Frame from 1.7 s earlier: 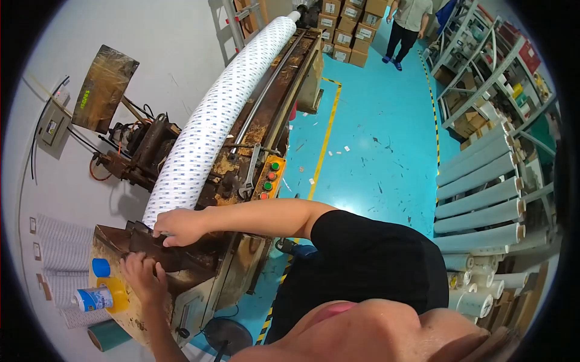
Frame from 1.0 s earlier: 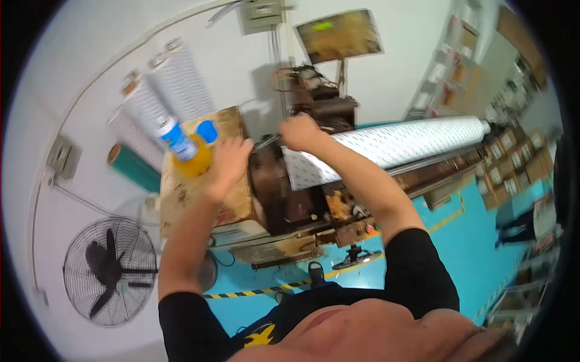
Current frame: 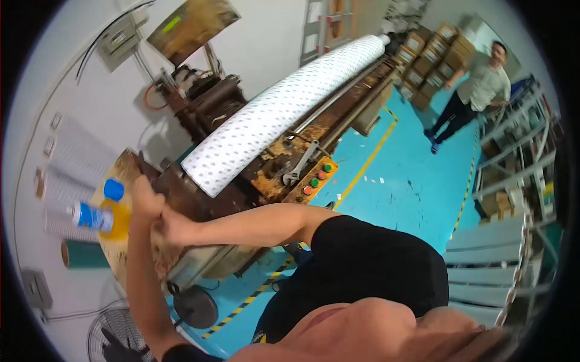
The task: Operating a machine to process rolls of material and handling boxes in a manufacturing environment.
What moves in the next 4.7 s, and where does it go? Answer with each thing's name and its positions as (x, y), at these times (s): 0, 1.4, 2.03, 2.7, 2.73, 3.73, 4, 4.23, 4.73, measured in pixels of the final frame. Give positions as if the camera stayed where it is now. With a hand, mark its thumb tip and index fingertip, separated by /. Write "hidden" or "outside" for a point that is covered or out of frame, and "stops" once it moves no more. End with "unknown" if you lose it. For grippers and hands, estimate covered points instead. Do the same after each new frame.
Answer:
dark metal chuck key: (147, 174) (154, 189) (154, 187) (131, 156) (124, 161) (165, 183) (148, 176) (149, 178) (160, 176)
left hand: (157, 192)/(150, 182) (140, 194)/(136, 191) (147, 195)/(141, 192) (142, 183)/(139, 169) (139, 182)/(135, 171) (156, 174)/(138, 180) (156, 171)/(144, 169) (158, 172)/(147, 173) (175, 189)/(145, 183)
right hand: (149, 216)/(149, 195) (168, 186)/(170, 182) (171, 183)/(174, 176) (173, 199)/(182, 204) (172, 198)/(181, 204) (163, 193)/(170, 199) (152, 194)/(156, 200) (158, 204)/(160, 205) (164, 161)/(153, 158)

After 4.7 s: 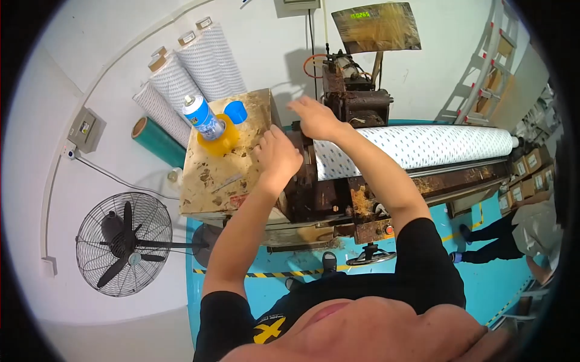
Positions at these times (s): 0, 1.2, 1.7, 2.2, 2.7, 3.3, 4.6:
dark metal chuck key: (292, 132) (284, 139) (276, 132) (278, 135) (284, 138) (203, 200) hidden
round rusty chuck: (304, 158) (304, 158) (291, 156) (294, 157) (299, 159) stops
left hand: (297, 151)/(275, 127) (266, 143)/(273, 133) (266, 133)/(271, 126) (271, 137)/(271, 132) (281, 144)/(283, 136) (200, 212)/(192, 209) (240, 227)/(235, 218)
right hand: (302, 122)/(293, 113) (302, 139)/(306, 136) (301, 153)/(312, 149) (288, 151)/(301, 157) (285, 148)/(296, 151) (361, 208)/(360, 204) (425, 218)/(425, 218)

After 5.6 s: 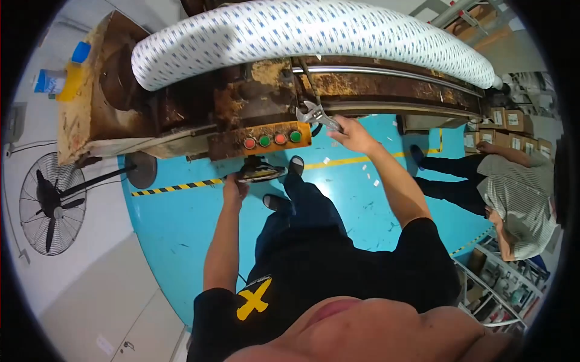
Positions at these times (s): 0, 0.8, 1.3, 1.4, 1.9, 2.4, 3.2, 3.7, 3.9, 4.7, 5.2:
silver adjustable wrench: (321, 118) (301, 79) (301, 72) (298, 67) (303, 97) (292, 107) (436, 100) stops
metal handwheel: (259, 173) (255, 175) (255, 175) (255, 175) (252, 176) (263, 173) (287, 174) (312, 164) (315, 165) (321, 169) (363, 158)
rusty cutter carriage with button box: (256, 100) (256, 100) (256, 100) (256, 100) (256, 100) (256, 100) (290, 96) (321, 87) (321, 86) (327, 87) (372, 83)
left hand: (232, 172)/(240, 179) (229, 176)/(236, 181) (230, 178)/(235, 183) (229, 177)/(235, 181) (220, 175)/(223, 178) (274, 169)/(267, 171) (256, 175)/(263, 174) (300, 165)/(299, 161) (274, 172)/(284, 163) (286, 191)/(289, 179) (334, 155)/(339, 153)
right hand: (332, 135)/(334, 128) (320, 88)/(321, 81) (328, 67)/(319, 60) (324, 55)/(320, 48) (332, 97)/(328, 89) (348, 108)/(339, 99) (409, 164)/(408, 159) (429, 169)/(428, 166) (425, 156)/(424, 154) (445, 167)/(444, 166) (462, 169)/(460, 167)

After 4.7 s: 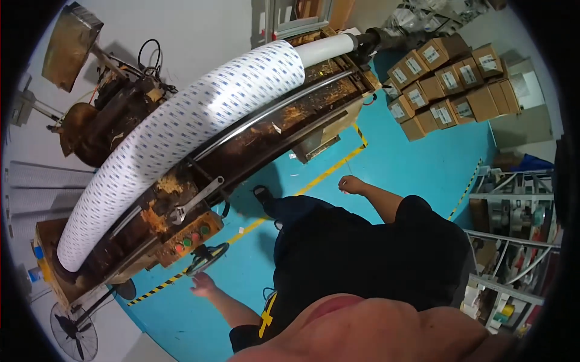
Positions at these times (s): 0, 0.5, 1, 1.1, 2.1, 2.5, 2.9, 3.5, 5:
metal handwheel: (208, 259) (223, 242) (229, 240) (232, 237) (267, 211) (276, 209) (275, 209) (290, 200) (296, 206)
rusty cutter carriage with button box: (170, 201) (184, 180) (187, 181) (188, 179) (238, 142) (239, 143) (238, 138) (258, 129) (257, 144)
left hand: (191, 284)/(192, 273) (199, 252)/(204, 247) (250, 222)/(245, 226) (263, 221)/(250, 225) (251, 228)/(260, 219) (255, 213)/(262, 211) (270, 201)/(274, 198) (278, 193)/(273, 193) (273, 223)/(278, 219)
right hand: (340, 187)/(341, 186) (366, 174)/(365, 173) (380, 165)/(380, 164) (380, 161)/(379, 159) (365, 148)/(364, 148) (348, 130)/(347, 130) (329, 131)/(329, 131) (351, 82)/(333, 93) (396, 30)/(386, 29)

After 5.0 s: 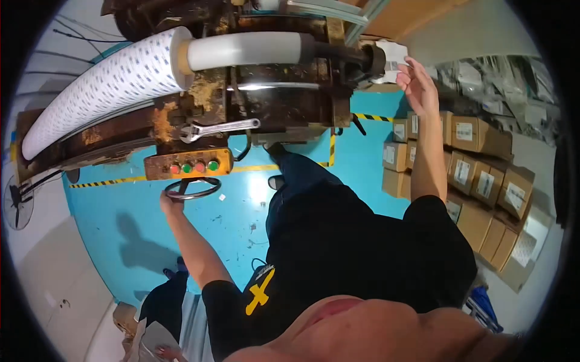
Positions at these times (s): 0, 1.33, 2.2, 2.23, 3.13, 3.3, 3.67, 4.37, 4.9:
metal handwheel: (192, 188) (202, 190) (204, 201) (203, 200) (251, 167) stops
rusty cutter carriage with button box: (192, 110) (209, 115) (206, 134) (204, 135) (209, 108) stops
aluminium folding ladder: (349, 14) (349, 14) (349, 14) (349, 14) (349, 14) (349, 14) outside outside outside
left hand: (163, 192)/(167, 191) (202, 196)/(206, 199) (177, 200)/(188, 200) (177, 200)/(187, 201) outside outside unknown
right hand: (419, 68)/(407, 60) outside outside outside outside outside outside unknown

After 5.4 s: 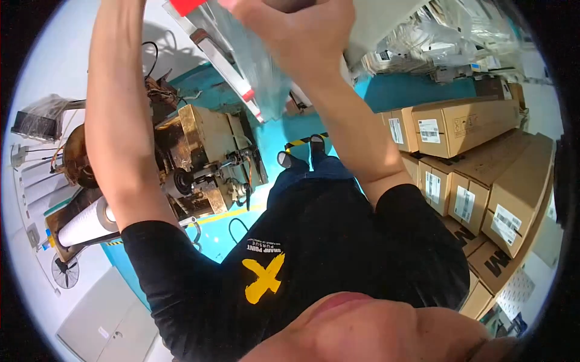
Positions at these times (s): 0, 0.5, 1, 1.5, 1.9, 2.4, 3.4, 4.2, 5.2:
metal handwheel: (192, 251) (192, 251) (192, 251) (192, 251) (192, 251) (192, 251) (192, 251) (192, 251) (206, 250)
rusty cutter carriage with button box: (158, 218) (158, 218) (158, 218) (158, 218) (158, 218) (158, 218) (158, 218) (158, 218) (187, 201)
aluminium folding ladder: (240, 54) (322, 54) (385, 61) (404, 74) (394, 80) (361, 68) (318, 5) (331, 37) (331, 37)
right hand: outside (464, 37)/(454, 13) (493, 48)/(484, 28) (494, 42)/(484, 30) (483, 45)/(474, 34) (449, 23)/(432, 15) outside (417, 38)/(410, 32) (199, 66)/(201, 65)

